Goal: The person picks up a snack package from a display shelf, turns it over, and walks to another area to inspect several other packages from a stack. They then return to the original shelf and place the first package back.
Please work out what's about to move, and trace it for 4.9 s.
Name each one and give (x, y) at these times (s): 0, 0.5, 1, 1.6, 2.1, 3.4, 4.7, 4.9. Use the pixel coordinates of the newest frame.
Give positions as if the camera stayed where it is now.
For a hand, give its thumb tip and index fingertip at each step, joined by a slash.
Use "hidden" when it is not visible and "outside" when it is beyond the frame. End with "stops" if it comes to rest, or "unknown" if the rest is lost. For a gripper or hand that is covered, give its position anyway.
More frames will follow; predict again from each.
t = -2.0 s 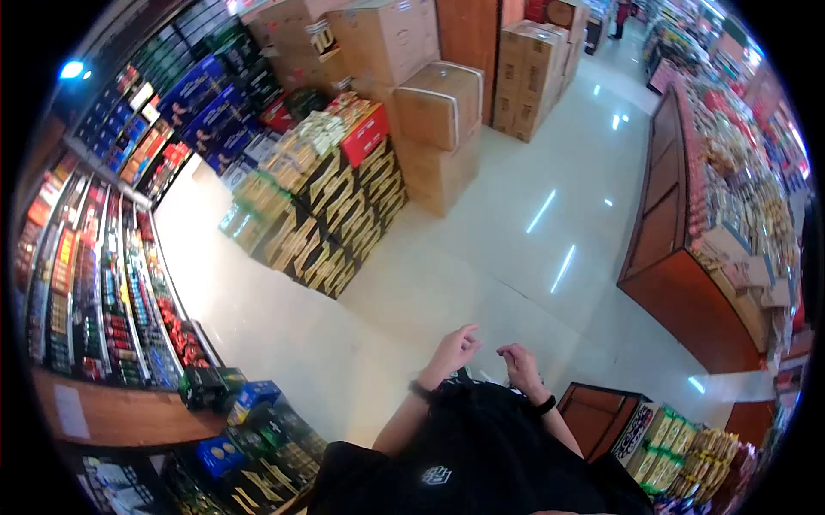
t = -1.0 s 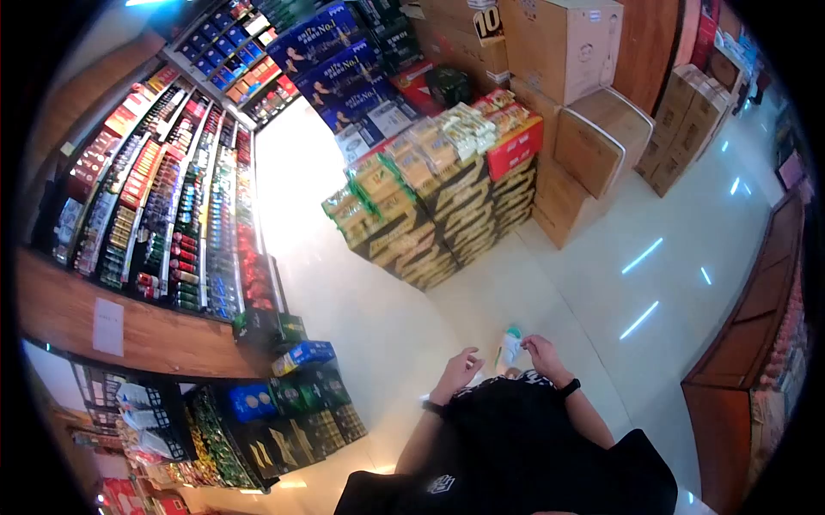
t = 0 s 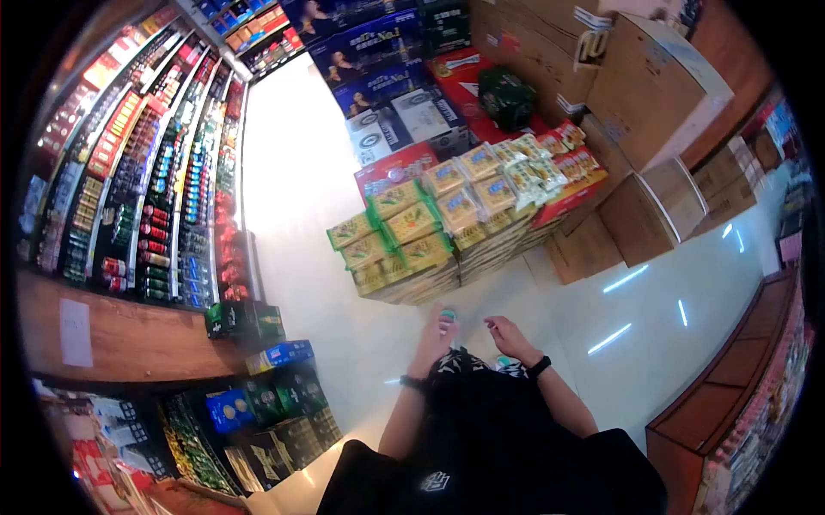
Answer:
green and yellow cracker package: (424, 252) (424, 252) (425, 250) (432, 274) (503, 313) (621, 490) outside outside
left hand: (457, 323)/(441, 298) (422, 276)/(400, 257) (423, 276)/(407, 259) (420, 286)/(411, 280) (481, 307)/(478, 304) (622, 468)/(619, 465) outside outside
right hand: (491, 325)/(485, 317) (449, 261)/(457, 248) (448, 252)/(459, 243) (454, 274)/(459, 272) (520, 328)/(524, 313) (605, 503)/(602, 502) outside outside

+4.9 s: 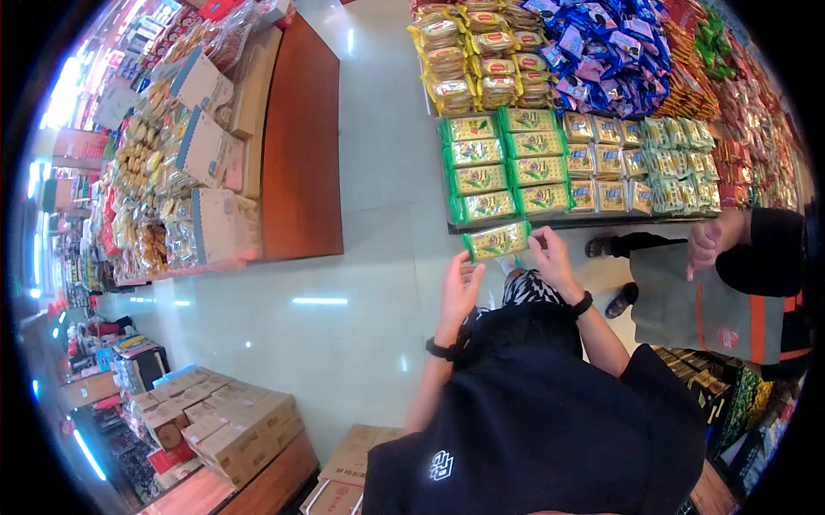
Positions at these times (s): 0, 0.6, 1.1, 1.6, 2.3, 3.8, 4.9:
green and yellow cracker package: (498, 241) (538, 196) (544, 196) (545, 195) (544, 201) hidden hidden
left hand: (482, 264)/(469, 250) (526, 220)/(504, 203) (526, 215)/(513, 202) (525, 213)/(512, 202) (494, 274)/(477, 263) (497, 502)/(494, 503) outside
right hand: (531, 236)/(533, 236) (559, 202)/(567, 194) (561, 199)/(571, 179) (563, 202)/(570, 180) (543, 234)/(541, 231) (467, 500)/(468, 500) outside

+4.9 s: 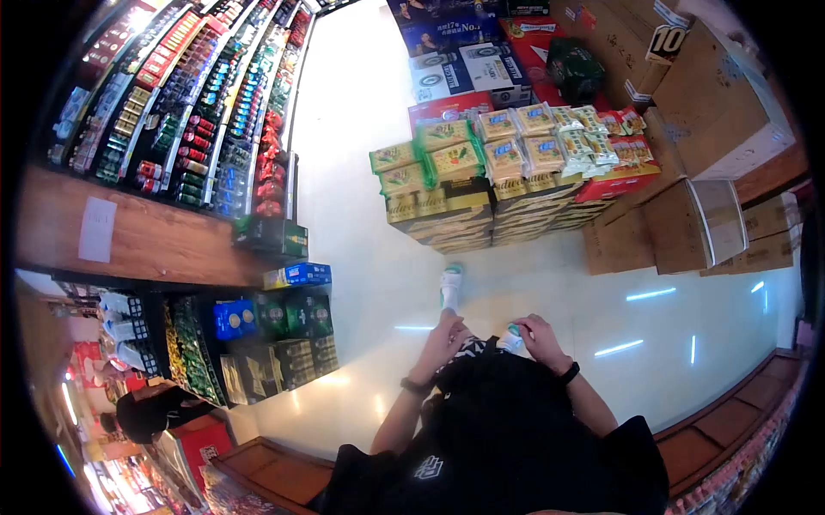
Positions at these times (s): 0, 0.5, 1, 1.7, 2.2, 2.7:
green and yellow cracker package: (393, 157) (393, 157) (399, 159) (397, 167) (387, 191) (464, 242)
left hand: (465, 332)/(461, 318) (397, 219)/(389, 209) (380, 169)/(376, 167) (378, 177)/(376, 176) (366, 199)/(368, 197) (438, 240)/(443, 230)
right hand: (521, 325)/(518, 321) (441, 252)/(439, 232) (406, 186)/(409, 155) (393, 188)/(398, 168) (392, 207)/(401, 179) (481, 257)/(499, 234)

